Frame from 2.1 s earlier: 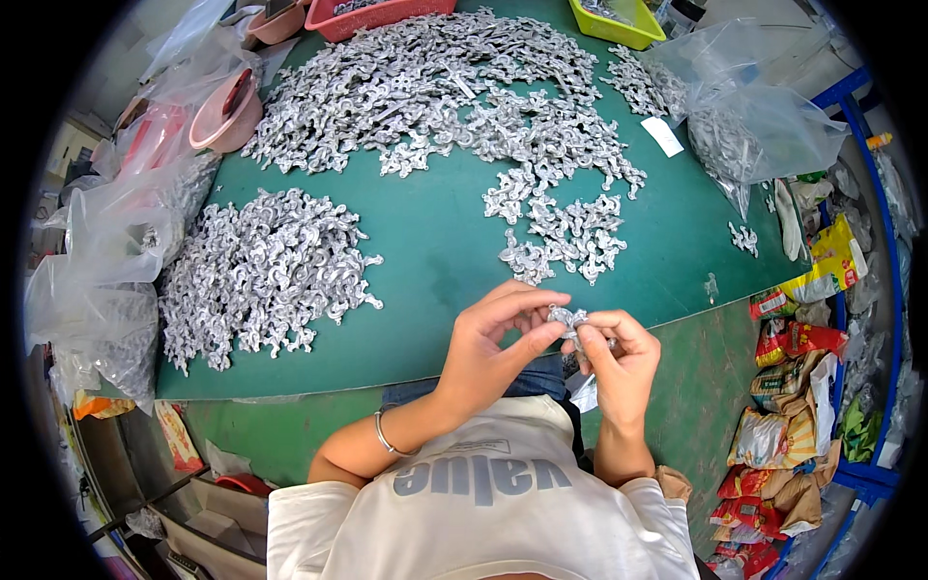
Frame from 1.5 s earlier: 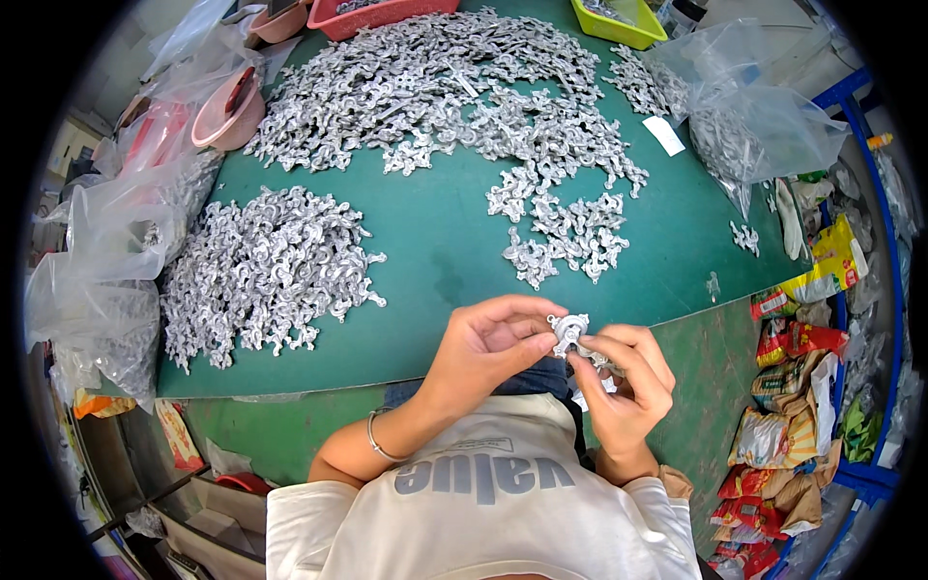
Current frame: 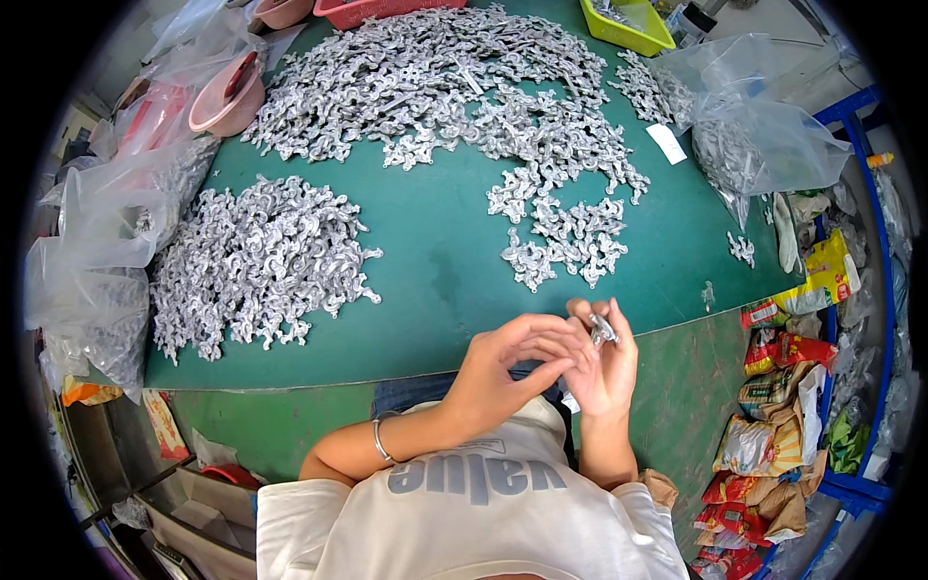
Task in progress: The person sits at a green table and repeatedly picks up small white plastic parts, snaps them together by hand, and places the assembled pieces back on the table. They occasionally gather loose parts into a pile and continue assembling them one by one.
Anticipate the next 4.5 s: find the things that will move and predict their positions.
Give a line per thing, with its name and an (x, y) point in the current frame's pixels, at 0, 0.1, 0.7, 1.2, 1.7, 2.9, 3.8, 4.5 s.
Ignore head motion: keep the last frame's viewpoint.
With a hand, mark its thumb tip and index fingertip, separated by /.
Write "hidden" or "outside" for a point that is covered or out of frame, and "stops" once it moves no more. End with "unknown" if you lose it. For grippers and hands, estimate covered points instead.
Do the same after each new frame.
small silvery-white ornate part: (602, 329) (613, 318) (590, 344) (595, 363) (610, 337) hidden hidden hidden
small silvery-white ornate part: hidden hidden hidden hidden hidden (572, 277) (573, 322) (577, 333)
handful of silvery-white parts: hidden hidden hidden hidden hidden (592, 329) (599, 355) (601, 361)
left hand: (565, 368)/(572, 329) (555, 364)/(563, 325) (567, 356)/(581, 327) (571, 362)/(587, 341) (553, 347)/(569, 321) (547, 316)/(546, 272) (528, 330)/(545, 328) (532, 343)/(548, 342)
right hand: (616, 301)/(602, 312) (629, 296)/(613, 299) (605, 354)/(598, 314) (584, 376)/(609, 335) (641, 298)/(629, 305) (588, 285)/(590, 280) (603, 307)/(593, 313) (613, 313)/(602, 327)

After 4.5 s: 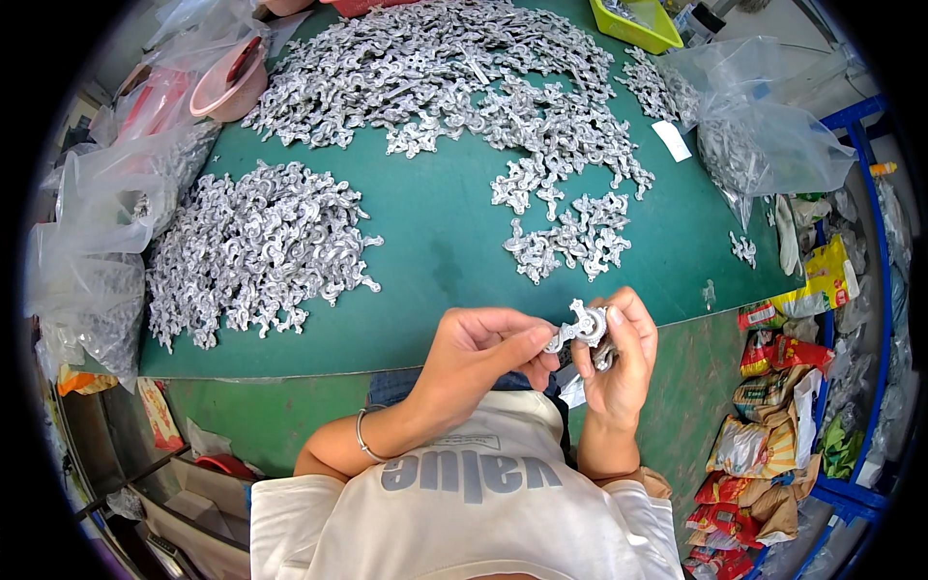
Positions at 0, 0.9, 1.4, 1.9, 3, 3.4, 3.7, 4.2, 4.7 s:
small silvery-white ornate part: (581, 326) (595, 355) (594, 354) (594, 354) hidden hidden hidden hidden hidden
small silvery-white ornate part: hidden hidden hidden hidden (541, 261) (562, 311) (565, 335) (570, 340) hidden
handful of silvery-white parts: (605, 355) (609, 370) (607, 370) (605, 370) (604, 311) (611, 360) (612, 383) (611, 386) (570, 293)
left hand: (536, 334)/(552, 335) (562, 384)/(573, 373) (569, 389)/(573, 375) (568, 393)/(576, 375) (518, 271)/(522, 263) (540, 321)/(548, 296) (539, 336)/(551, 303) (540, 341)/(555, 308) (312, 253)/(313, 222)
right hand: (618, 306)/(606, 321) (623, 317)/(592, 327) (619, 315)/(590, 325) (618, 318)/(588, 325) (574, 297)/(578, 266) (575, 331)/(582, 313) (573, 357)/(582, 339) (577, 364)/(584, 345) (543, 280)/(553, 249)

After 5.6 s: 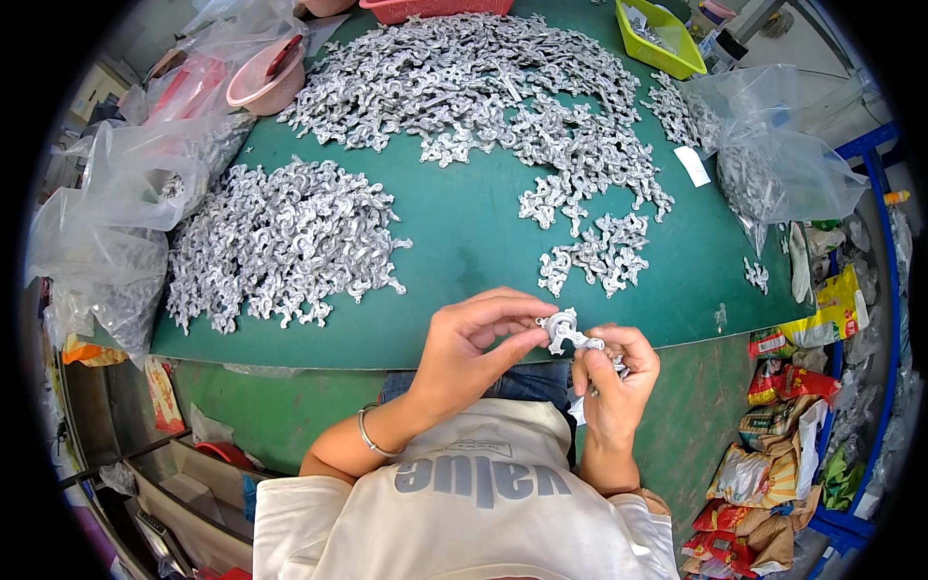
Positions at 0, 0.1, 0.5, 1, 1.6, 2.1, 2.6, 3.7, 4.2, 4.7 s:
small silvery-white ornate part: (564, 331) (566, 332) (455, 272) hidden hidden hidden hidden hidden hidden hidden
small silvery-white ornate part: hidden hidden hidden (560, 268) (576, 285) (570, 328) (576, 339) hidden hidden hidden
small silvery-white ornate part: hidden hidden hidden hidden hidden (561, 267) (561, 267) (548, 322) (556, 333) (563, 341)
handful of silvery-white parts: (618, 365) (618, 367) (600, 330) (581, 294) (593, 329) (593, 359) (603, 375) (591, 352) (587, 367) (586, 370)
left hand: (539, 337)/(552, 307) (540, 339)/(553, 308) (424, 273)/(430, 254) (360, 247)/(361, 221) (537, 326)/(536, 275) (549, 351)/(559, 311) (547, 355)/(557, 311) (516, 329)/(522, 300) (517, 342)/(522, 316) (523, 359)/(526, 330)
right hand: (584, 351)/(592, 333) (582, 355)/(592, 338) (567, 314)/(579, 286) (569, 274)/(573, 265) (597, 281)/(591, 278) (595, 317)/(588, 287) (606, 335)/(605, 319) (575, 326)/(567, 328) (589, 330)/(575, 339) (596, 330)/(581, 335)

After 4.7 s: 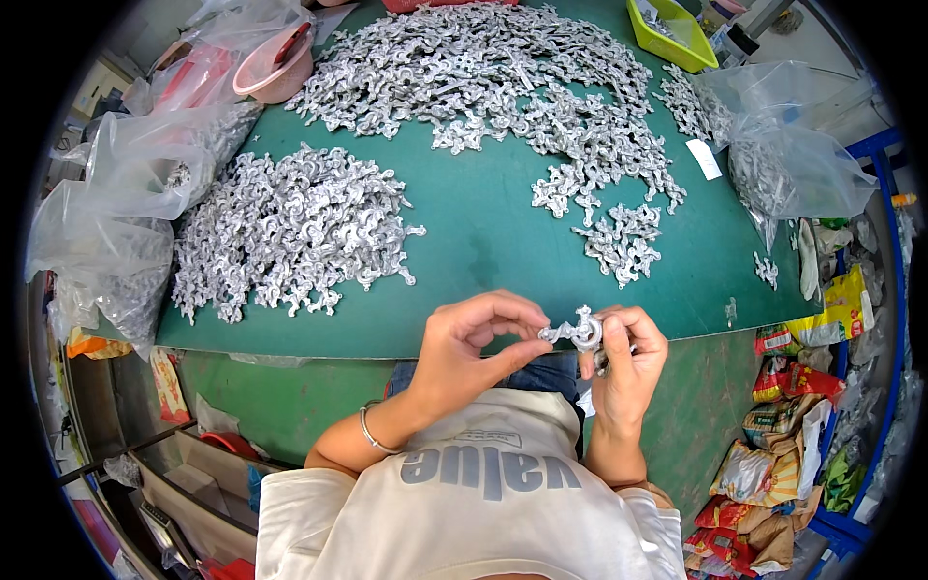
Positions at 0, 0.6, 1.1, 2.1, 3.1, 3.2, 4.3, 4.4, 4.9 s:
small silvery-white ornate part: (579, 331) (585, 349) (585, 356) (576, 339) (578, 338) (580, 337) (586, 342) (585, 342) (576, 320)
handful of silvery-white parts: (600, 361) (603, 371) (604, 379) (599, 369) (632, 360) (632, 361) (610, 362) (609, 362) (602, 352)
left hand: (538, 349)/(541, 319) (560, 380)/(573, 337) (560, 389)/(575, 349) (540, 353)/(550, 328) (534, 361)/(549, 327) (535, 362)/(549, 329) (544, 361)/(558, 341) (543, 359)/(557, 343) (539, 346)/(550, 321)
right hand: (611, 320)/(596, 325) (615, 321)/(598, 339) (615, 329)/(599, 348) (608, 340)/(596, 335) (595, 345)/(606, 329) (596, 343)/(607, 324) (612, 334)/(609, 325) (611, 333)/(608, 326) (627, 323)/(595, 299)

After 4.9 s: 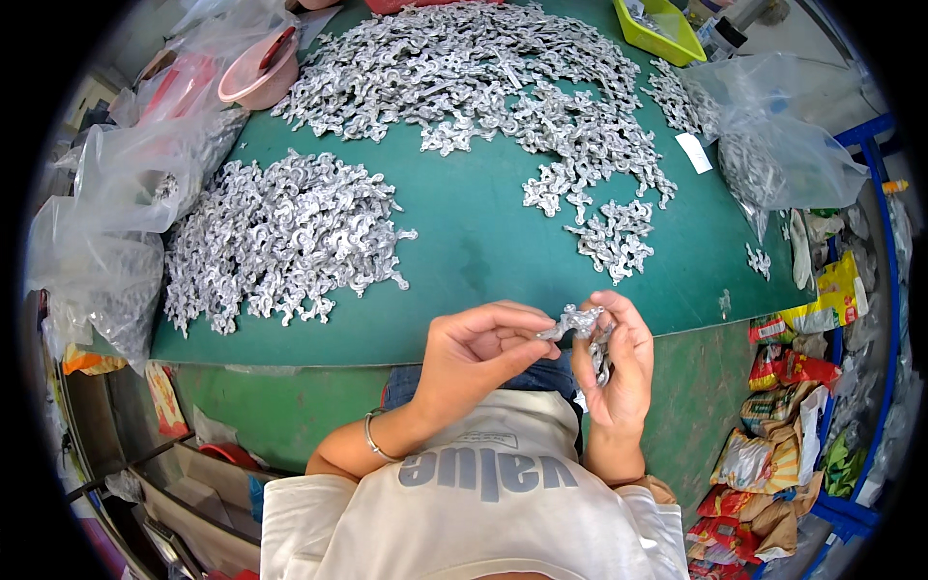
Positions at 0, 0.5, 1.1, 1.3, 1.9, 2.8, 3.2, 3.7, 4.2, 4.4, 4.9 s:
small silvery-white ornate part: (574, 322) (573, 333) (574, 348) (576, 352) (571, 349) (522, 291) (524, 285) (546, 299) (561, 322) (562, 323) (568, 330)
handful of silvery-white parts: (600, 352) (592, 359) (591, 369) (595, 371) (598, 377) (618, 283) (622, 256) (580, 328) (588, 327) stops
left hand: (538, 349)/(548, 324) (545, 367)/(559, 337) (547, 386)/(560, 357) (547, 383)/(564, 370) (527, 368)/(561, 371) (489, 314)/(518, 314) (495, 308)/(523, 309) (506, 321)/(540, 326) (533, 366)/(550, 340) (534, 370)/(549, 341) (546, 371)/(549, 345)
right hand: (625, 323)/(591, 300) (609, 314)/(585, 313) (607, 320)/(580, 325) (607, 324)/(584, 332) (609, 325)/(585, 339) (611, 244)/(615, 231) (605, 243)/(608, 232) (565, 309)/(562, 298) (573, 314)/(566, 302) (573, 315)/(561, 301) (580, 316)/(559, 301)

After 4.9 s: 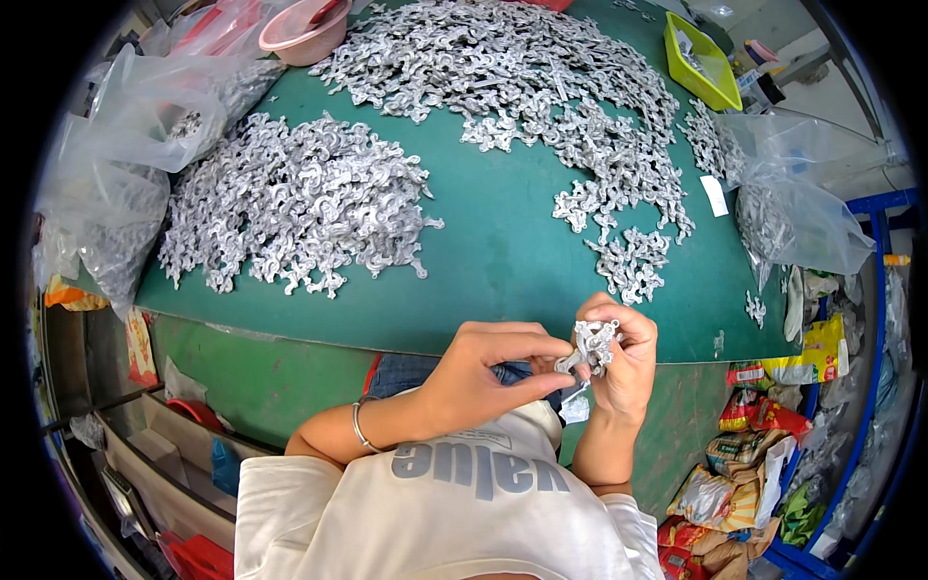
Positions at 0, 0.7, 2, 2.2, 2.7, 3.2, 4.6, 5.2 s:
small silvery-white ornate part: (589, 345) (586, 318) hidden hidden hidden hidden hidden hidden
handful of silvery-white parts: (608, 348) (598, 344) (673, 404) (602, 407) hidden hidden hidden hidden
cluster of loose silvery-white parts: hidden hidden hidden hidden hidden (599, 166) (592, 248) (592, 248)
left hand: (562, 381)/(568, 356) (559, 355)/(566, 326) (491, 317)/(510, 293) (504, 325)/(515, 302) (523, 300)/(534, 273) (603, 164)/(596, 137) (585, 313)/(606, 284) (565, 310)/(582, 289)
right hand: (602, 333)/(582, 315) (596, 312)/(587, 276) (679, 388)/(668, 385) (600, 399)/(600, 391) (683, 383)/(696, 380) (616, 161)/(630, 133) (649, 286)/(642, 273) (643, 283)/(651, 270)

